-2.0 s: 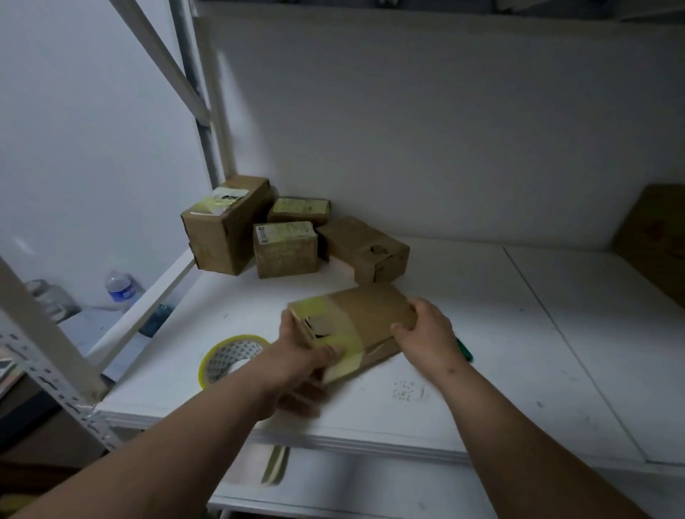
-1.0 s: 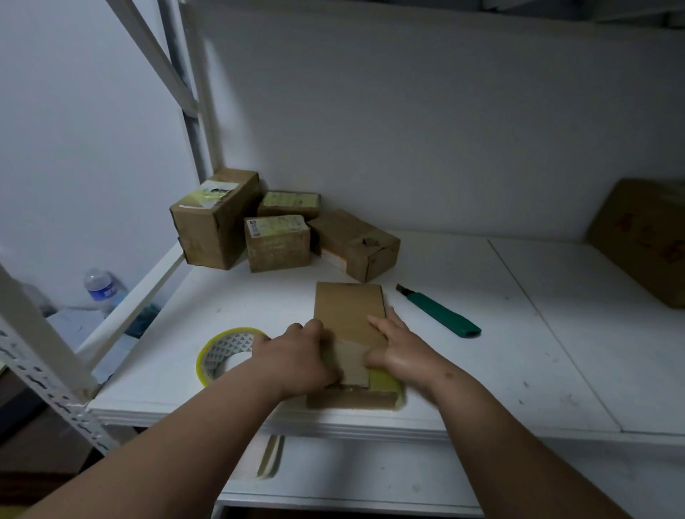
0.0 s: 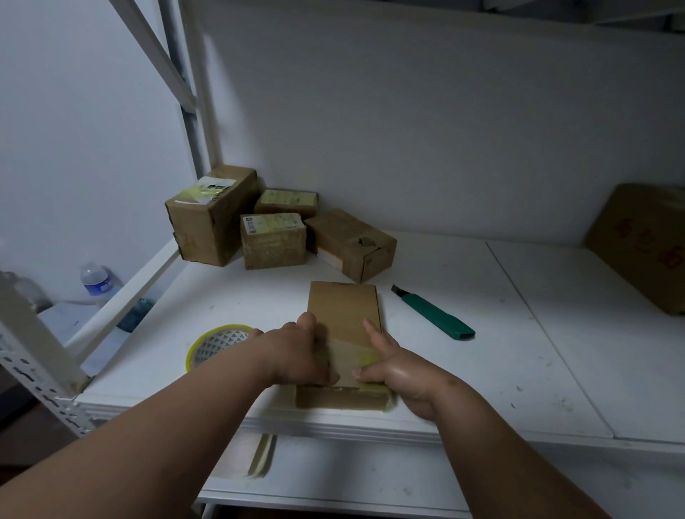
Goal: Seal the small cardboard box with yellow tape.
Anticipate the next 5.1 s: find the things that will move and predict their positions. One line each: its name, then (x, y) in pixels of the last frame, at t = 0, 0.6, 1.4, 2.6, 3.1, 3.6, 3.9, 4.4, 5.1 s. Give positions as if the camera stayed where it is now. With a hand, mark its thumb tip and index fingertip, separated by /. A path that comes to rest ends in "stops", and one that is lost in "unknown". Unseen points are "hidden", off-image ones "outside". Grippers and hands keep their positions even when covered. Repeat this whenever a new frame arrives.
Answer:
yellow tape roll: (222, 353) (230, 363) (231, 357) (341, 315) (407, 328) (434, 359) (433, 369) stops
left hand: (338, 374)/(314, 332) (231, 295)/(229, 275) (190, 355)/(198, 350) (281, 306)/(282, 308) (283, 311)/(283, 318) (278, 348)/(277, 355) (278, 351)/(276, 358) (278, 359)/(273, 368) (288, 346)/(290, 322)
right hand: (347, 372)/(360, 317) (329, 318)/(334, 298) (205, 366)/(204, 366) (346, 279)/(355, 305) (403, 307)/(397, 300) (394, 323)/(407, 324) (393, 328)/(405, 332) (392, 335)/(404, 336) (395, 339)/(406, 337)

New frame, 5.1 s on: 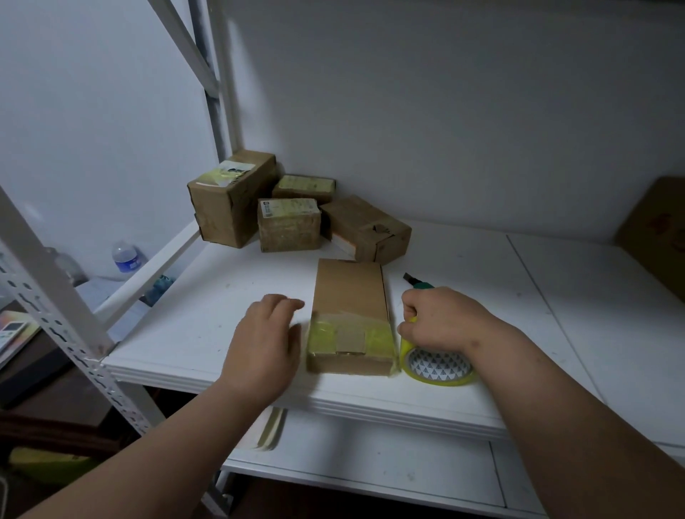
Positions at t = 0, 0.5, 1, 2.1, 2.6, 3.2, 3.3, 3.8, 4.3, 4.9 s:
flat cardboard box with shipping label: (350, 317) (345, 309) (339, 304) (340, 303) (341, 304) (297, 311) (295, 311) (310, 273) (303, 267) (299, 283)
yellow tape roll: (438, 354) (421, 354) (404, 354) (401, 353) (404, 350) (314, 261) (308, 259) (338, 323) (321, 315) (297, 295)
left hand: (296, 325)/(299, 303) (305, 341)/(315, 311) (333, 348)/(332, 309) (316, 318)/(291, 297) (341, 365)/(315, 300) (311, 324)/(289, 294) (304, 320)/(281, 298) (299, 314)/(271, 283) (289, 272)/(285, 266) (252, 287)/(261, 282)
right hand: (401, 324)/(412, 322) (379, 319)/(397, 319) (375, 310)/(383, 314) (376, 307)/(388, 324) (400, 321)/(413, 334) (344, 250)/(337, 252) (333, 250)/(328, 256) (344, 287)/(347, 307) (324, 276)/(327, 295) (303, 269)/(299, 278)

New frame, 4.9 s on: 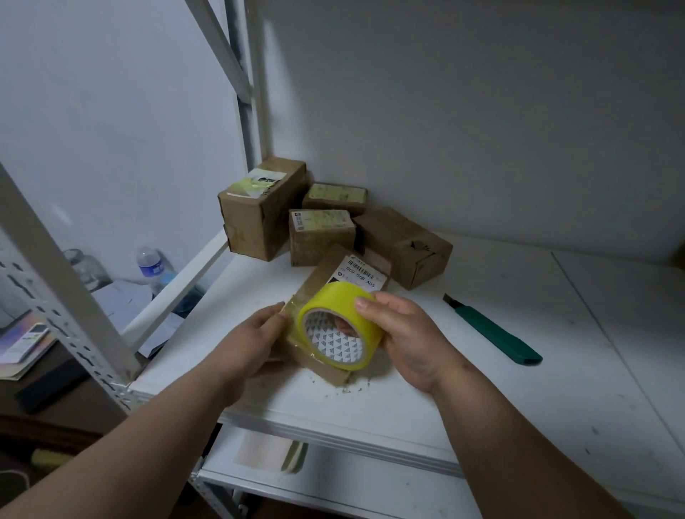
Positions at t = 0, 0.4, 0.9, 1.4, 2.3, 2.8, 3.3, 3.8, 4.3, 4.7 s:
flat cardboard box with shipping label: (335, 305) (322, 315) (320, 321) (318, 321) (321, 333) (321, 328) (310, 305) (312, 301) (313, 310) (302, 317)
yellow tape roll: (340, 326) (316, 325) (394, 363) (388, 364) (299, 271) (308, 266) (354, 309) (372, 364) (358, 348) (344, 338)
left hand: (286, 311)/(294, 304) (272, 335)/(304, 312) (274, 333)/(297, 309) (325, 394)/(318, 318) (336, 332)/(300, 292) (314, 332)/(310, 300) (295, 320)/(295, 273) (283, 318)/(281, 275) (266, 313)/(275, 314) (260, 326)/(265, 329)
right hand: (350, 300)/(341, 305) (326, 289)/(323, 314) (378, 320)/(395, 339) (374, 316)/(386, 343) (316, 247)/(316, 267) (321, 246)/(314, 259) (369, 265)/(352, 277) (363, 318)/(374, 335) (354, 316)/(364, 326) (328, 301)/(336, 298)

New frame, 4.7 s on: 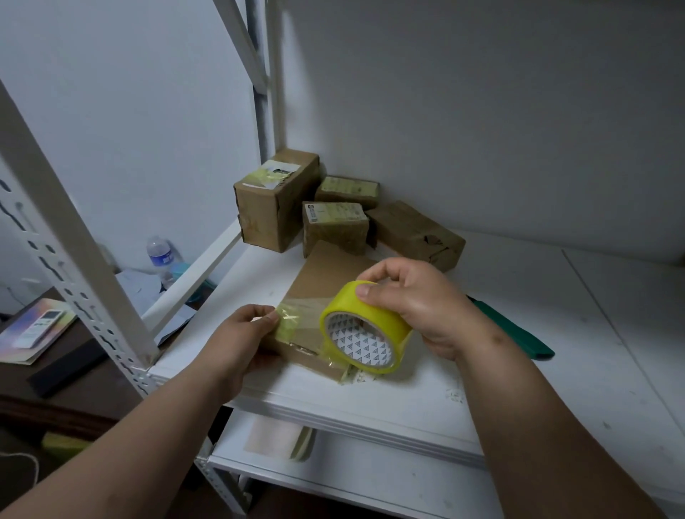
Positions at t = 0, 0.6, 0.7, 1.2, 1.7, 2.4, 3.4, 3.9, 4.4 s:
flat cardboard box with shipping label: (318, 307) (327, 321) (328, 322) (331, 320) (331, 320) (333, 301) (333, 307) (336, 302) (321, 291)
yellow tape roll: (365, 327) (395, 366) (394, 367) (395, 365) (394, 365) (386, 329) (382, 307) (382, 352) (346, 325)
left hand: (277, 315)/(281, 318) (278, 320)/(276, 310) (275, 323)/(287, 317) (316, 373)/(310, 341) (345, 402)/(340, 319) (357, 355)/(347, 304) (323, 314)/(318, 270) (311, 301)/(314, 273) (296, 285)/(284, 282)
right hand: (349, 291)/(357, 289) (368, 321)/(375, 324) (367, 322)/(375, 325) (368, 318)/(375, 323) (367, 312)/(383, 322) (396, 338)/(399, 305) (412, 299)/(399, 296) (390, 331)/(390, 334) (351, 293)/(345, 303)

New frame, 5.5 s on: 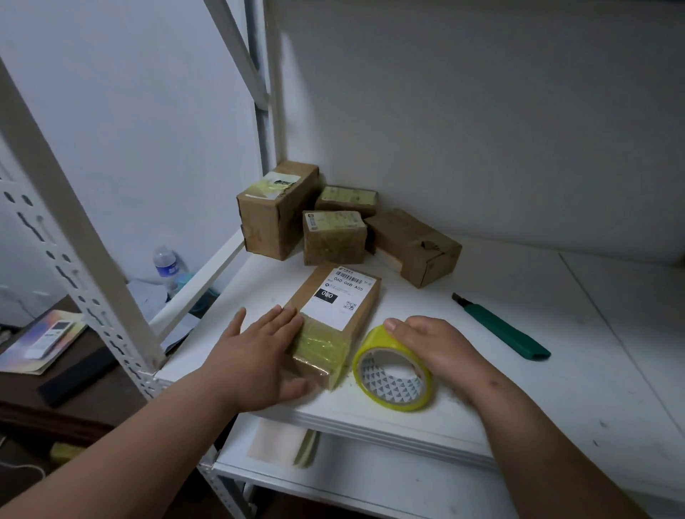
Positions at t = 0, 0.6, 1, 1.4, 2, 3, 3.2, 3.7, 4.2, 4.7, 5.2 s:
flat cardboard box with shipping label: (330, 324) (327, 321) (334, 304) (337, 340) (341, 346) (301, 326) (309, 333) (316, 337) (315, 337) (322, 329) (329, 332)
yellow tape roll: (394, 369) (393, 372) (380, 314) (323, 279) (343, 297) (372, 387) (367, 381) (377, 399) (380, 405) (402, 372) (405, 352)
left hand: (317, 385)/(307, 309) (348, 379)/(344, 322) (330, 336)/(330, 288) (301, 314)/(317, 302) (322, 360)/(332, 321) (254, 338)/(265, 334) (259, 342)/(255, 308) (280, 376)/(277, 320) (299, 383)/(302, 324) (324, 373)/(304, 329) (328, 363)/(311, 314)
right hand: (384, 316)/(405, 343) (396, 316)/(389, 344) (395, 295)/(398, 293) (350, 269)/(347, 280) (378, 283)/(350, 288) (361, 333)/(387, 364) (354, 321)/(376, 351) (351, 332)/(375, 367) (342, 337)/(374, 362) (386, 331)/(395, 339) (385, 308)/(399, 322)

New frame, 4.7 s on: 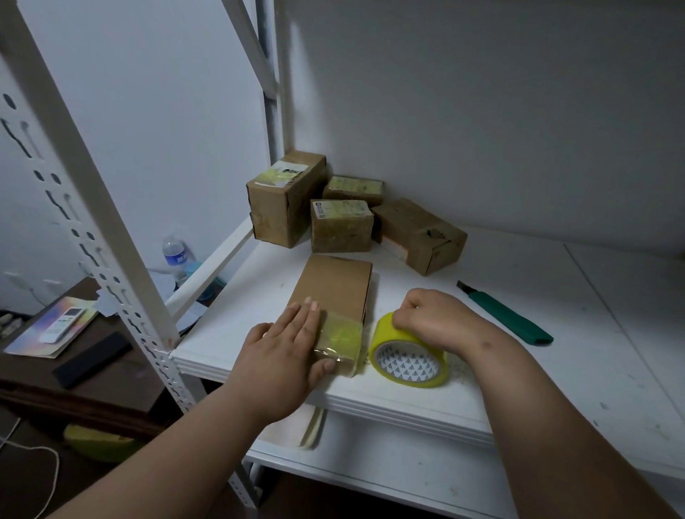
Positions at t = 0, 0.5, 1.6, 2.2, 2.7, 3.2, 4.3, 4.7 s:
flat cardboard box with shipping label: (331, 311) (337, 313) (344, 313) (342, 310) (343, 311) (345, 312) (338, 310) (318, 289)
yellow tape roll: (409, 350) (412, 330) (422, 350) (423, 350) (430, 345) (430, 345) (374, 268) (341, 246)
left hand: (333, 352)/(313, 312) (338, 341)/(319, 297) (354, 354)/(345, 306) (367, 364)/(348, 346) (341, 370)/(336, 299) (334, 368)/(327, 300) (363, 338)/(342, 286) (336, 309)/(317, 259)
right hand: (393, 312)/(402, 320) (392, 289)/(406, 303) (401, 304)/(403, 294) (400, 303)/(399, 305) (349, 374)/(349, 308) (359, 351)/(356, 303) (362, 257)/(382, 220) (352, 250)/(355, 241)

